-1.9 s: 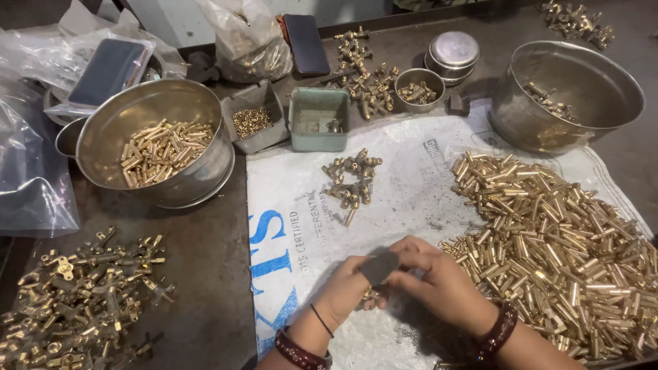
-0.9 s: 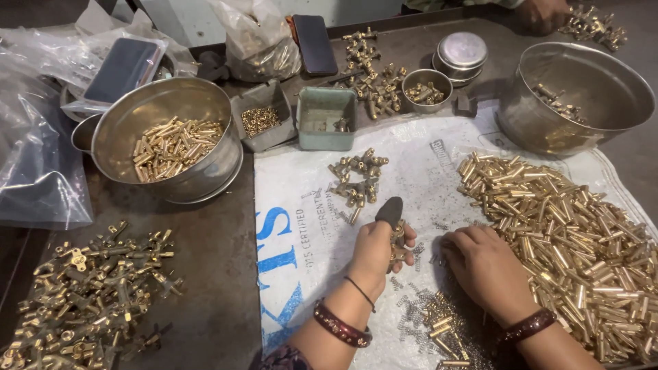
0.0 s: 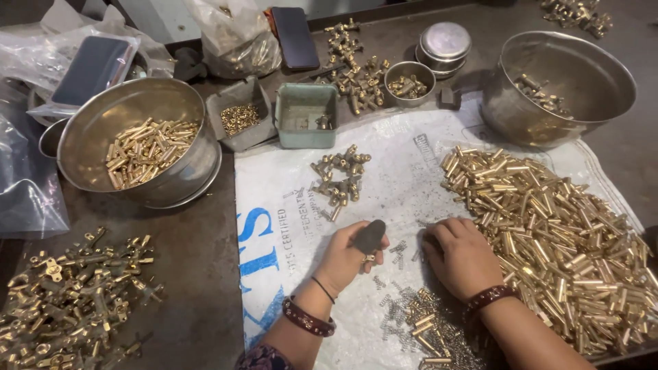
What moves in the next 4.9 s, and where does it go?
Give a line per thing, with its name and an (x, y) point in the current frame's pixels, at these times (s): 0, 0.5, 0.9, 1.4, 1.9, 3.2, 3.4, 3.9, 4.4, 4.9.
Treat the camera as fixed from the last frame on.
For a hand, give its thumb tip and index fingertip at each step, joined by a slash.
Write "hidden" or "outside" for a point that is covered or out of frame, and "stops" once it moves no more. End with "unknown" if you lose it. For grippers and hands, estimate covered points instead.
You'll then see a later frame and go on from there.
handful of brass fittings: (369, 258) (370, 255) (368, 253) (375, 248) (370, 266) (347, 248) (353, 237) (355, 237) (376, 248) (380, 244)
left hand: (378, 235)/(384, 243) (378, 229)/(385, 243) (376, 224)/(383, 241) (371, 222)/(388, 238) (368, 228)/(384, 245) (348, 208)/(364, 218) (353, 216)/(364, 213) (363, 222)/(363, 209) (389, 253)/(397, 239) (382, 250)/(390, 234)
right hand: (425, 245)/(430, 234) (449, 242)/(439, 234) (427, 239)/(425, 234) (423, 220)/(423, 218) (389, 252)/(390, 240) (372, 193)/(368, 182) (367, 186)/(358, 176) (387, 200)/(389, 193) (390, 241)/(387, 228) (402, 224)/(396, 217)

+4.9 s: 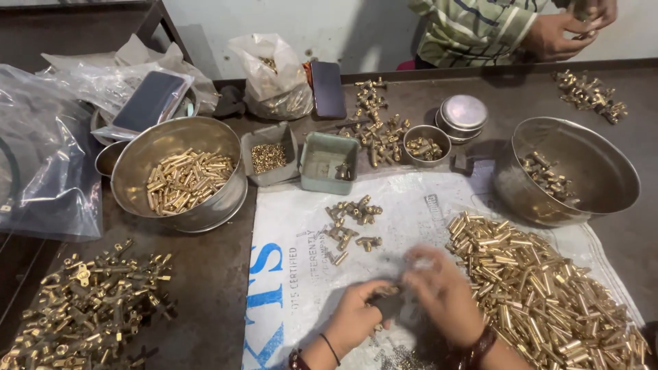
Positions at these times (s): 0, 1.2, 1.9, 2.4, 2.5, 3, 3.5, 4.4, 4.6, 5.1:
handful of brass fittings: (387, 298) (374, 326) (387, 307) (390, 323) (378, 344) (377, 322) (377, 321) (346, 308) (346, 294) (341, 293)
small brass tube: (340, 258) (340, 258) (340, 258) (340, 258) (340, 258) (340, 258) (340, 258) (340, 258) (353, 251) (349, 265)
left hand: (387, 305)/(398, 289) (379, 343)/(390, 336) (390, 316)/(402, 312) (393, 337)/(405, 330) (405, 318)/(406, 332) (386, 290)/(395, 311) (377, 297)/(391, 305) (361, 305)/(353, 271) (355, 304)/(363, 285) (351, 299)/(363, 285)
right hand: (410, 282)/(404, 275) (354, 286)/(342, 280) (425, 295)/(420, 284) (404, 317)/(409, 307) (408, 319)/(408, 309) (421, 326)/(422, 314) (399, 311)/(399, 302) (387, 265)/(388, 257) (358, 254)/(358, 243) (362, 270)/(359, 261)

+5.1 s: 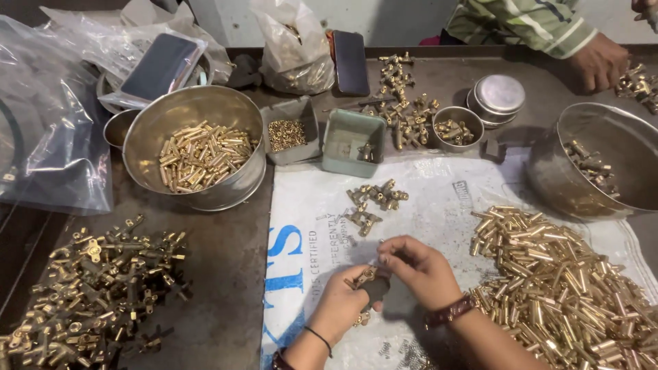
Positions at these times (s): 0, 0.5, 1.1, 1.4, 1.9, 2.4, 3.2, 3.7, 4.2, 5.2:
handful of brass fittings: (363, 284) (369, 291) (374, 290) (390, 310) (394, 323) (299, 283) hidden hidden hidden hidden
small cluster of brass fittings: (374, 203) (374, 203) (374, 203) (374, 203) (374, 203) (374, 203) (374, 203) (374, 203) (374, 207) (417, 254)
left hand: (373, 291)/(386, 277) (386, 295)/(394, 291) (385, 294)/(389, 285) (404, 322)/(410, 316) (417, 341)/(418, 332) (297, 279)/(310, 284) (366, 270)/(391, 295) (388, 303)/(406, 316) (366, 279)/(372, 297) (379, 306)/(399, 289)
right hand: (387, 262)/(383, 253) (404, 246)/(401, 234) (409, 291)/(398, 282) (413, 294)/(407, 291) (410, 315)/(412, 302) (492, 278)/(491, 268) (452, 304)/(448, 290) (414, 320)/(415, 309) (382, 239)/(384, 214) (452, 274)/(450, 252)

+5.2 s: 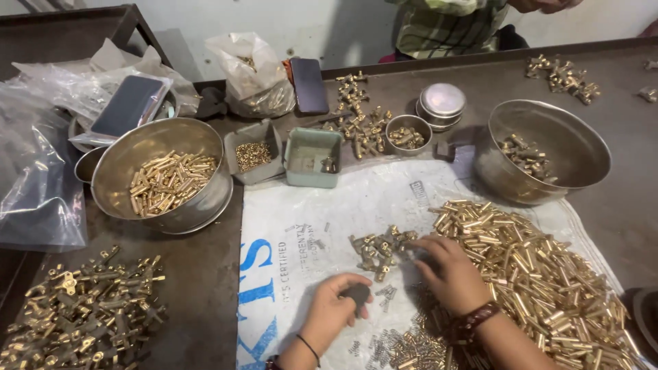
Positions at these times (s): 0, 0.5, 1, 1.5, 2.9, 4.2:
left hand: (352, 304)/(370, 285) (373, 316)/(389, 294) (383, 303)/(389, 291) (379, 319)/(392, 284) (388, 315)/(395, 303) (377, 326)/(390, 318)
right hand: (417, 266)/(414, 244) (420, 228)/(428, 226) (422, 317)/(414, 309) (413, 307)/(408, 283) (398, 291)/(388, 276) (395, 290)/(388, 281)

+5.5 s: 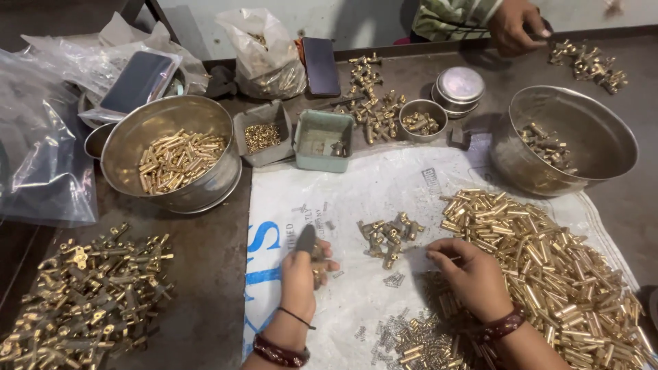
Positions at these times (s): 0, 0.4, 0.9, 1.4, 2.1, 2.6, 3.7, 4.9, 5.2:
handful of flanged brass fittings: (318, 264) (374, 295) (371, 294) (370, 297) (357, 294) (360, 280) (371, 280) (375, 294) (370, 305)
left hand: (308, 240)/(324, 248) (369, 260)/(388, 277) (368, 259)/(381, 274) (372, 263)/(382, 279) (359, 262)/(382, 260) (360, 271)/(371, 257) (377, 286)/(393, 272) (389, 306)/(396, 303) (384, 278)/(388, 300)
right hand: (432, 257)/(430, 249) (424, 294)/(421, 283) (393, 290)/(389, 274) (391, 283)/(395, 279) (400, 267)/(394, 239) (391, 275)/(391, 263) (443, 220)/(446, 215) (393, 287)/(385, 283) (403, 287)/(396, 270)

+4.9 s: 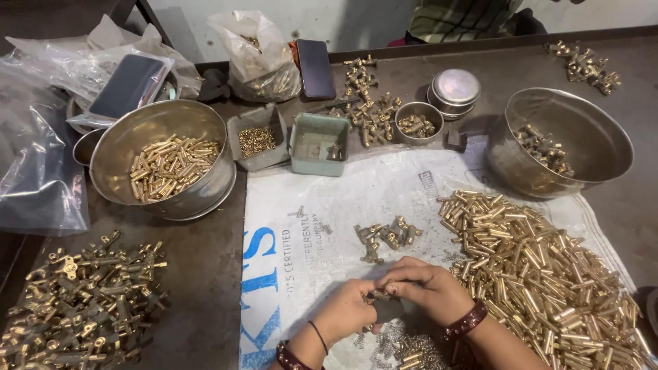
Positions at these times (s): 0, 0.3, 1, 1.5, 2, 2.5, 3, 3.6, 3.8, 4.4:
handful of flanged brass fittings: (374, 298) (369, 308) (363, 300) (363, 304) (361, 301) (363, 311) (362, 298) (369, 288) stops
left hand: (388, 310)/(395, 307) (383, 281)/(387, 303) (362, 267)/(375, 289) (367, 274)/(379, 288) (359, 263)/(379, 293) (377, 284)/(382, 293) (363, 284)/(376, 260) (382, 287)/(386, 272) (378, 292)/(388, 272) (381, 296)/(386, 276)
right hand: (392, 290)/(384, 286) (402, 290)/(394, 273) (410, 297)/(406, 283) (380, 295)/(383, 286) (410, 238)/(409, 231) (421, 248)/(423, 237) (415, 282)/(409, 273) (403, 276)/(398, 266) (389, 277)/(387, 266) (387, 284)/(390, 276)

